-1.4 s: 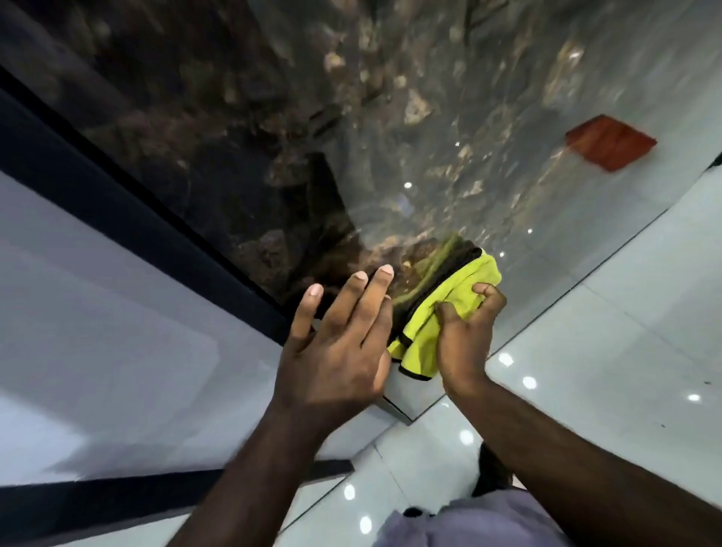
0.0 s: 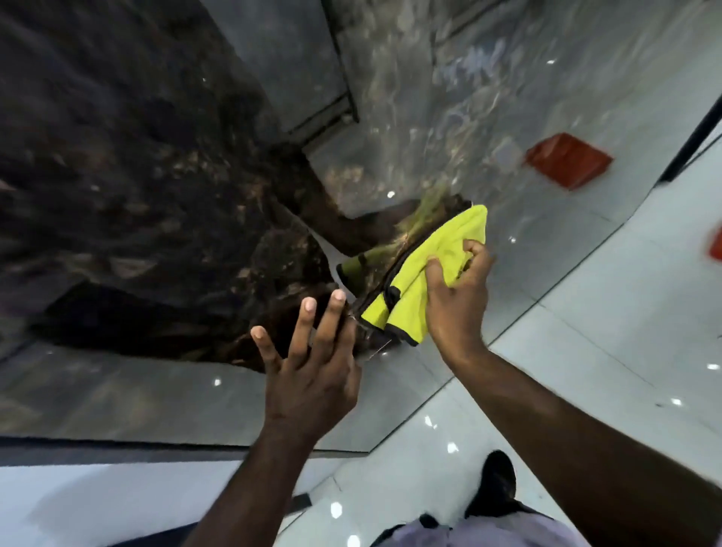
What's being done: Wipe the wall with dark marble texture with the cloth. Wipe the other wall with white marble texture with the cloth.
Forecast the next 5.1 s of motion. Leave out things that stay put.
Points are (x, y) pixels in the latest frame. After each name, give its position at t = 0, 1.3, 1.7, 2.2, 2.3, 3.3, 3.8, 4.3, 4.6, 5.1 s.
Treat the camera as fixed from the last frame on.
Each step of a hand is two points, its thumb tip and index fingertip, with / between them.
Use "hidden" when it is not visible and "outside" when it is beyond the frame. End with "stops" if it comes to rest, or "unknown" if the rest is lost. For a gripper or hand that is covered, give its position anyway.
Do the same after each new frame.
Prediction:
yellow-green cloth with black trim: (426, 274) hidden hidden hidden hidden outside outside outside outside outside
left hand: (341, 349)/(346, 314) outside outside outside outside outside outside outside outside outside

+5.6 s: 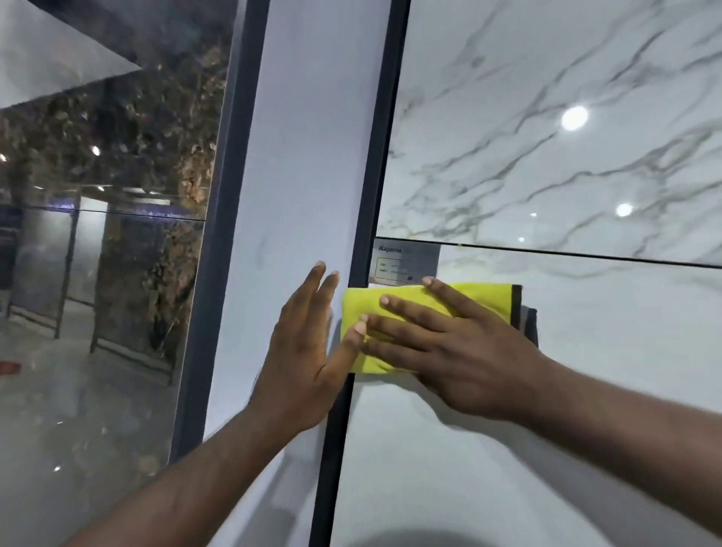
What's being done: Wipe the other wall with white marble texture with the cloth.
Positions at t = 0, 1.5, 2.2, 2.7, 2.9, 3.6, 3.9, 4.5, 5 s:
yellow-green cloth with black trim: (434, 325) outside outside outside outside hidden hidden hidden hidden
left hand: (358, 327)/(338, 268) outside/(706, 259) outside outside outside outside unknown
right hand: (428, 336)/(390, 305) outside outside outside outside unknown

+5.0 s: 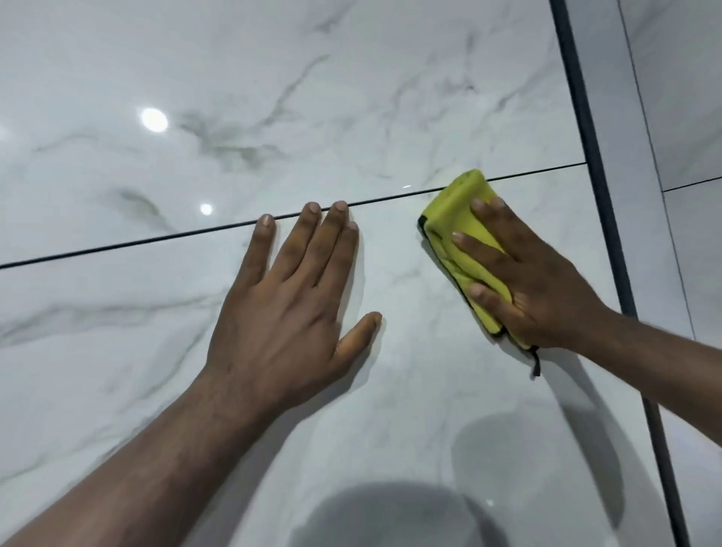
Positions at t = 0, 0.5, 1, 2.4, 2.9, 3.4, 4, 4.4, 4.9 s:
yellow-green cloth with black trim: (483, 255) (575, 208) (568, 245) (561, 327) (404, 323) (349, 311) (359, 389) (239, 437) outside
left hand: (368, 303)/(339, 218) (404, 293)/(372, 212) (407, 299)/(373, 217) (395, 298)/(371, 230) (274, 371)/(271, 288) (178, 404)/(174, 309) (185, 408)/(180, 313) (53, 483)/(71, 370) outside
right hand: (480, 261)/(475, 209) (552, 202)/(569, 158) (558, 243)/(566, 196) (519, 329)/(524, 261) (398, 336)/(387, 261) (351, 319)/(339, 238) (328, 396)/(338, 324) (196, 441)/(213, 353) outside

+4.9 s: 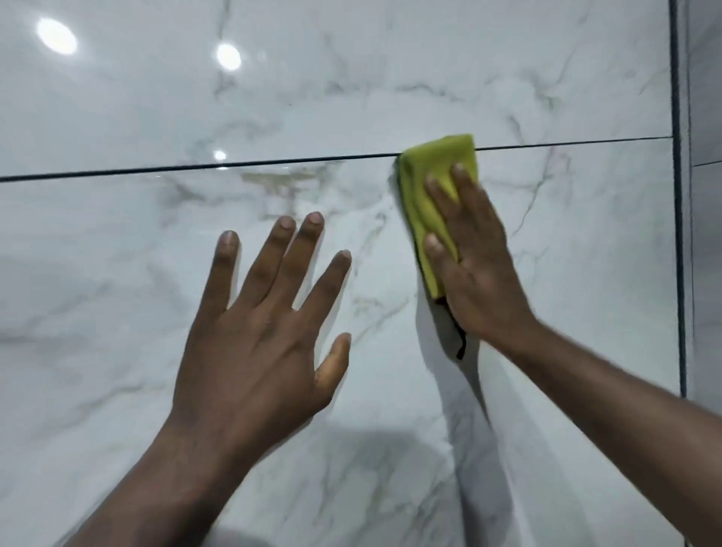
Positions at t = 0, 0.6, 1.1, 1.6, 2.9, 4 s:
yellow-green cloth with black trim: (444, 219) (448, 278) (321, 285) (66, 395) hidden outside
left hand: (332, 335)/(328, 253) (328, 337)/(321, 259) (177, 396)/(168, 296) outside unknown
right hand: (435, 233)/(435, 181) (418, 291)/(429, 239) (299, 304)/(287, 239) outside/(35, 278) unknown

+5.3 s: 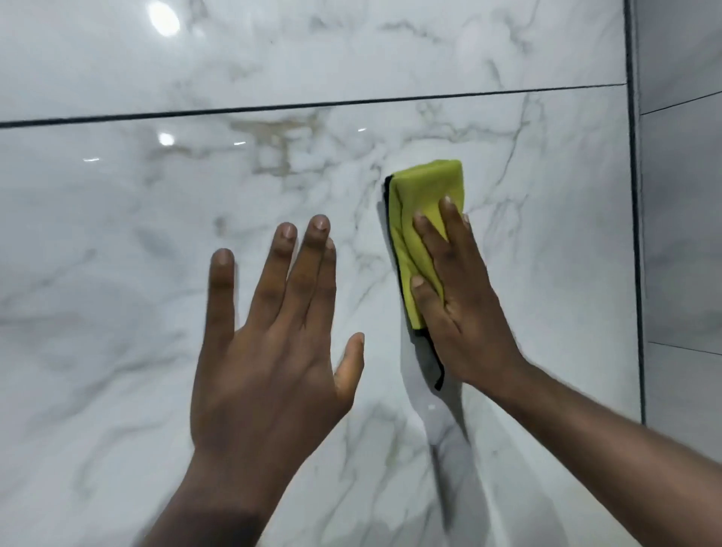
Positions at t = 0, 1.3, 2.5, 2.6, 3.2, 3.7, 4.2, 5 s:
yellow-green cloth with black trim: (432, 246) (580, 191) (634, 170) (621, 159) (634, 209) (612, 174) (606, 209) (566, 241)
left hand: (341, 329)/(312, 239) (523, 224)/(518, 169) (589, 212)/(586, 174) (589, 214)/(586, 175) (588, 226)/(589, 195) (577, 217)/(570, 184) (537, 247)/(529, 202) (476, 289)/(469, 233)
right hand: (426, 284)/(427, 227) (575, 211)/(574, 173) (620, 176)/(629, 151) (618, 174)/(627, 147) (617, 215)/(621, 190) (603, 195)/(607, 162) (586, 228)/(597, 194) (538, 262)/(551, 223)

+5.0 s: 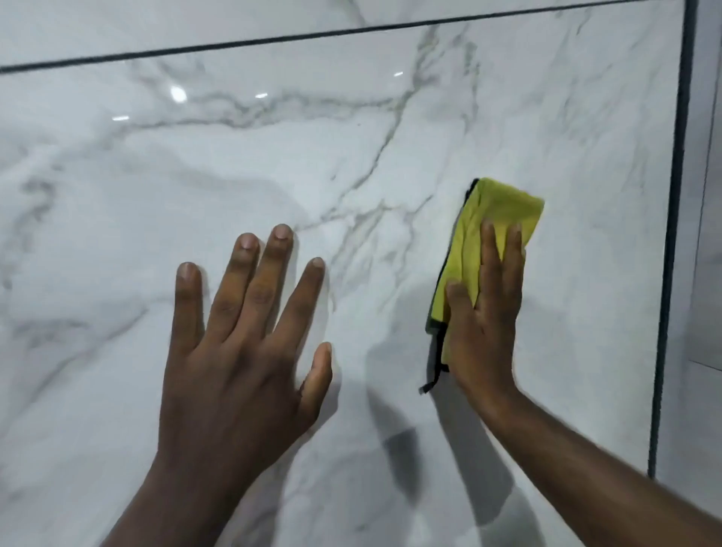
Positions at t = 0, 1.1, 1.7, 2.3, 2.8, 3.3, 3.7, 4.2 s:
yellow-green cloth with black trim: (481, 268) (133, 383) outside outside hidden hidden hidden hidden
left hand: (306, 343)/(293, 264) outside outside unknown
right hand: (437, 296)/(464, 239) (108, 429)/(127, 339) outside outside unknown

